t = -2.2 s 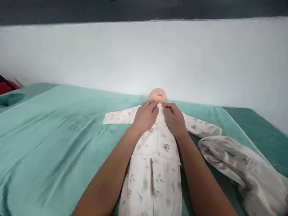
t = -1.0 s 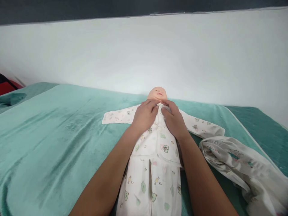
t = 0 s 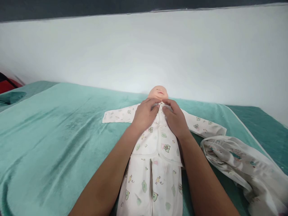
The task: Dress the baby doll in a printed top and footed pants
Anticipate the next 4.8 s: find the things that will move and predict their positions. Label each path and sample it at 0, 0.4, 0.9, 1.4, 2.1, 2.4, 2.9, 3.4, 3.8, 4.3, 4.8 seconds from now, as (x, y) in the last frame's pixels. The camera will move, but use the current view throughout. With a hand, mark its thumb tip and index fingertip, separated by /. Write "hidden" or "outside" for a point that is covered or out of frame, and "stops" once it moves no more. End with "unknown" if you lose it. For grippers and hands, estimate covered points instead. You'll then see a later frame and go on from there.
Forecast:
left hand: (158, 105)/(164, 102) (157, 105)/(164, 102) (157, 106)/(162, 104) (159, 111)/(158, 115) (158, 114)/(158, 113) (158, 116)/(158, 115) (157, 115)/(157, 115) (157, 115)/(157, 115) (157, 112)/(158, 114) (158, 111)/(160, 111) (159, 114)/(167, 113)
right hand: (165, 107)/(162, 101) (165, 107)/(162, 102) (166, 107)/(163, 102) (166, 118)/(163, 115) (166, 120)/(160, 114) (164, 120)/(161, 114) (165, 120)/(162, 113) (167, 119)/(162, 114) (166, 119)/(161, 114) (167, 119)/(162, 115) (165, 120)/(163, 108)

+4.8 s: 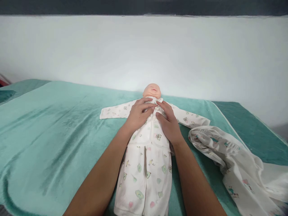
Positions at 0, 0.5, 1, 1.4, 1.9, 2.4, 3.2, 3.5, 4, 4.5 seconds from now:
white printed baby top: (152, 124) (152, 125) (153, 123) (152, 125) (151, 126) (151, 127) (152, 126) (151, 124) (137, 123) (131, 116)
left hand: (152, 107)/(159, 107) (152, 109)/(158, 107) (155, 108)/(158, 109) (154, 121)/(153, 122) (154, 122)/(153, 121) (156, 122)/(151, 121) (155, 115)/(145, 118) (147, 110)/(144, 110) (129, 104)/(126, 103) (124, 111)/(128, 102)
right hand: (157, 113)/(156, 103) (158, 112)/(159, 110) (162, 109)/(164, 110) (161, 110)/(164, 108) (157, 114)/(153, 111) (158, 115)/(152, 114) (161, 116)/(160, 120) (154, 115)/(152, 116) (160, 115)/(163, 114) (170, 115)/(166, 110)

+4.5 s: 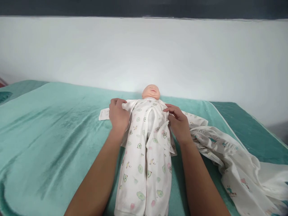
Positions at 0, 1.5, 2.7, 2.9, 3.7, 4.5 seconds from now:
white printed baby top: (130, 117) (174, 133) (123, 129) (124, 129) (126, 127) (129, 126)
baby doll: (149, 123) (149, 123) (149, 123) (149, 123) (151, 123) (160, 124)
left hand: (123, 112)/(127, 103) (129, 108)/(133, 102) (127, 109)/(128, 102) (127, 106)/(128, 104) (123, 107)/(124, 108) (121, 109)/(123, 100)
right hand: (170, 116)/(165, 111) (174, 117)/(169, 105) (166, 108)/(163, 99) (136, 105)/(134, 100) (130, 110)/(129, 113) (133, 106)/(133, 104)

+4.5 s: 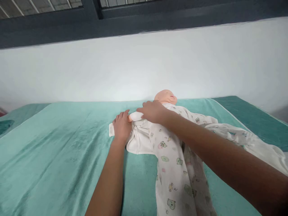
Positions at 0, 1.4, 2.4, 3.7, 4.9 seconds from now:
white printed baby top: (140, 137) (187, 130) (184, 127) (182, 130) (185, 129)
white printed baby pants: (179, 161) (179, 161) (179, 161) (179, 161) (166, 169)
baby doll: (171, 130) (167, 127) (159, 127) (150, 128) (158, 131)
left hand: (129, 120)/(129, 110) (167, 111)/(170, 110) (174, 115)/(174, 111) (165, 112)/(167, 107) (155, 115)/(148, 110)
right hand: (142, 116)/(140, 113) (187, 113)/(188, 110) (195, 113)/(190, 110) (195, 112)/(194, 108) (162, 112)/(161, 107)

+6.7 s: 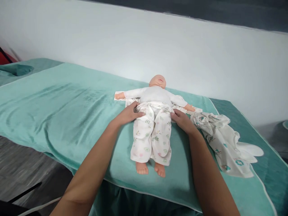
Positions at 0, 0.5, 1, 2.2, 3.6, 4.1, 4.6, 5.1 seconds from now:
white printed baby pants: (153, 132) (152, 132) (153, 132) (152, 140) (152, 167) (144, 198) hidden hidden
left hand: (146, 112)/(141, 109) (143, 109)/(139, 112) (147, 117)/(142, 112) (149, 168)/(145, 133) (150, 182)/(145, 163) unknown
right hand: (169, 114)/(170, 116) (166, 115)/(172, 120) (163, 122)/(165, 120) (154, 173)/(162, 142) (158, 180)/(157, 185) outside unknown

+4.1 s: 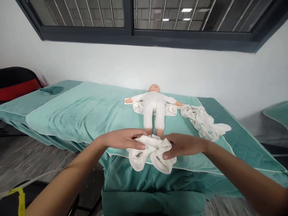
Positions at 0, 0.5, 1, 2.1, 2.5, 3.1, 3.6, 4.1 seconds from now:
white printed baby pants: (152, 152) (149, 139) (152, 171) (143, 133) (140, 115) (125, 153) (124, 140) (129, 118)
left hand: (147, 148)/(151, 144) (142, 168)/(153, 138) (168, 163)/(150, 130) (128, 102)/(114, 110) (153, 128)/(151, 116) (134, 133)/(126, 119) (126, 132)/(124, 129) (129, 135)/(129, 128)
right hand: (164, 157)/(160, 153) (184, 147)/(171, 139) unknown

